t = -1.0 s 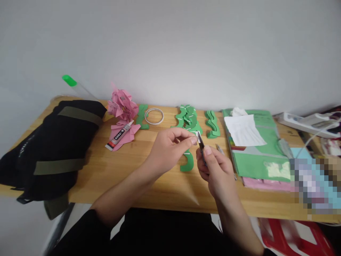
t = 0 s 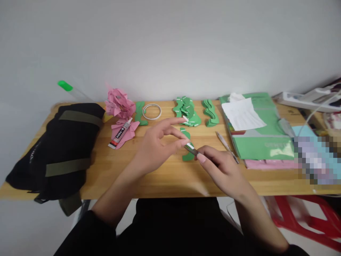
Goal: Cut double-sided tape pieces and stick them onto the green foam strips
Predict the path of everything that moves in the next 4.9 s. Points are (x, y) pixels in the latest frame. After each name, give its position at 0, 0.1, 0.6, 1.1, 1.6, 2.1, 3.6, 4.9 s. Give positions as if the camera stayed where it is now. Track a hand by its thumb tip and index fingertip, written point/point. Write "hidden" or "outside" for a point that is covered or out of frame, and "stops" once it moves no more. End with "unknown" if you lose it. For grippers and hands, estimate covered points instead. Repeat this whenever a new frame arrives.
blue-handled thread snips: (195, 151) (195, 155) (208, 155) (206, 155) (197, 154) (195, 155) (206, 153) (200, 109)
wavy green foam strip: (187, 144) (187, 144) (187, 144) (187, 144) (187, 144) (187, 144) (187, 144) (189, 109)
narrow white tape piece: (190, 146) (191, 148) (188, 154) (189, 159) (185, 157) (184, 157) (187, 157) hidden
narrow white tape piece: (185, 119) (187, 121) (178, 138) (179, 145) (178, 147) (175, 145) hidden (163, 122)
left hand: (189, 139)/(187, 121) (190, 144)/(189, 124) (185, 151)/(178, 139) (185, 158)/(181, 148) (176, 165)/(180, 146) (176, 165)/(176, 142) (178, 168)/(185, 151) (161, 136)/(165, 124)
right hand: (196, 154)/(197, 165) (196, 157)/(198, 168) (199, 158)/(197, 155) (192, 158)/(194, 161) (188, 156)/(190, 162) (188, 157)/(189, 162) (197, 156)/(203, 158) (190, 109)/(194, 116)

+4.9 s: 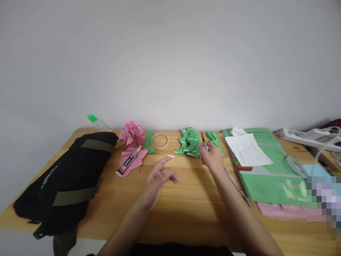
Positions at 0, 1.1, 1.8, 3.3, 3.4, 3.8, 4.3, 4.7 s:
blue-handled thread snips: (205, 144) (160, 148) (193, 189) (209, 178) (208, 179) (204, 191) (211, 182) (221, 184)
wavy green foam strip: hidden (153, 146) (173, 172) (177, 172) (171, 172) (160, 171) stops
folded wavy green foam cutout: hidden (151, 147) (173, 174) (194, 175) (195, 179) (193, 188) stops
narrow white tape piece: (170, 156) hidden (154, 159) (159, 161) (154, 161) (170, 169) (194, 182) (204, 184)
left hand: (168, 171)/(172, 158) (133, 171)/(131, 163) (168, 177)/(160, 157) (174, 179)/(157, 161) (170, 179)/(153, 161) (162, 178)/(152, 162) (192, 202)/(193, 184) (196, 197)/(195, 178)
right hand: (195, 143)/(199, 150) (158, 154)/(154, 149) (177, 197)/(178, 188) (199, 177)/(207, 192) (198, 179)/(207, 194) (198, 198)/(206, 205) (199, 181)/(198, 187) (207, 183)/(208, 190)

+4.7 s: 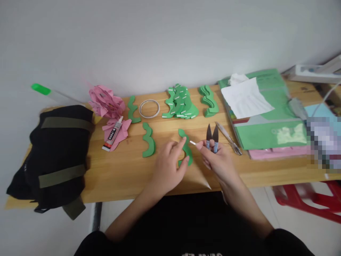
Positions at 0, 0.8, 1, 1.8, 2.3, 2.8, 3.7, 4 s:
blue-handled thread snips: (212, 141) (207, 147) (207, 145) (196, 134) (195, 134) (194, 134) (195, 134) (215, 129)
narrow white tape piece: (193, 143) (195, 141) (195, 140) (186, 139) stops
left hand: (186, 157)/(185, 139) (175, 151)/(180, 144) (177, 150)/(182, 144) (182, 151)/(183, 145) (181, 152)/(183, 145) (187, 152)/(184, 143) (186, 152)/(185, 140) (186, 148)/(185, 139)
right hand: (196, 141)/(199, 148) (198, 146)/(197, 145) (197, 145)/(197, 144) (189, 139)/(192, 142) (189, 139)/(193, 142) (189, 139)/(193, 141) (188, 140)/(192, 141) (204, 133)/(205, 134)

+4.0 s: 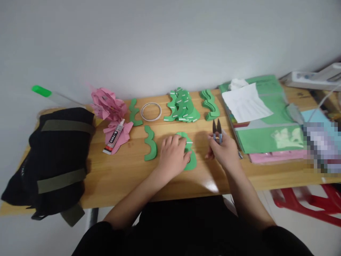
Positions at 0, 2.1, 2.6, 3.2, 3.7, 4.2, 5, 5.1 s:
blue-handled thread snips: (217, 133) (212, 149) stops
double-sided tape roll: (151, 112) (151, 112) (151, 112) (143, 112) (155, 146) (176, 154) (185, 180) (186, 179)

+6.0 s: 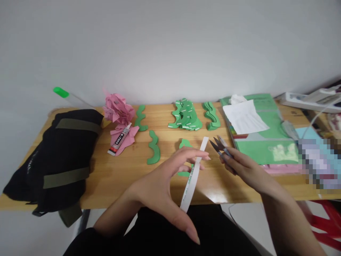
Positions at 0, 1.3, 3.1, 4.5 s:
blue-handled thread snips: (224, 150) (217, 158) (223, 157) (227, 161)
double-sided tape roll: (190, 187) (188, 190) (169, 192) (186, 196)
left hand: outside/(210, 157) (200, 252)/(213, 164) (139, 254)/(193, 152) outside/(202, 145)
right hand: (221, 154)/(218, 155) (219, 163)/(208, 161) (224, 161)/(216, 150) (223, 163)/(218, 168)

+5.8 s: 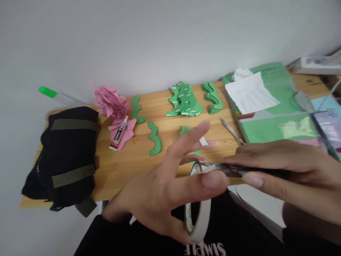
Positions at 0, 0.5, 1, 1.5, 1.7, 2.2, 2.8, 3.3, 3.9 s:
blue-handled thread snips: hidden hidden (227, 149) (224, 140) (225, 143) (217, 154) (220, 150) (220, 129) (220, 129)
double-sided tape roll: (198, 203) (193, 187) (187, 177) (155, 104) (148, 98) stops
small white tape square: hidden (191, 128) (162, 97) (152, 86) (148, 78) (191, 83) (181, 90) (173, 76) (176, 76)
small white tape square: hidden hidden (205, 139) (197, 135) (198, 138) (198, 148) (197, 133) (205, 110) (207, 113)
left hand: (216, 217)/(209, 142) (208, 226)/(193, 129) (200, 237)/(185, 118) (164, 118)/(158, 84) (164, 104)/(153, 76) (200, 150)/(208, 90) (200, 131)/(187, 80) (209, 107)/(173, 69) (215, 109)/(180, 68)

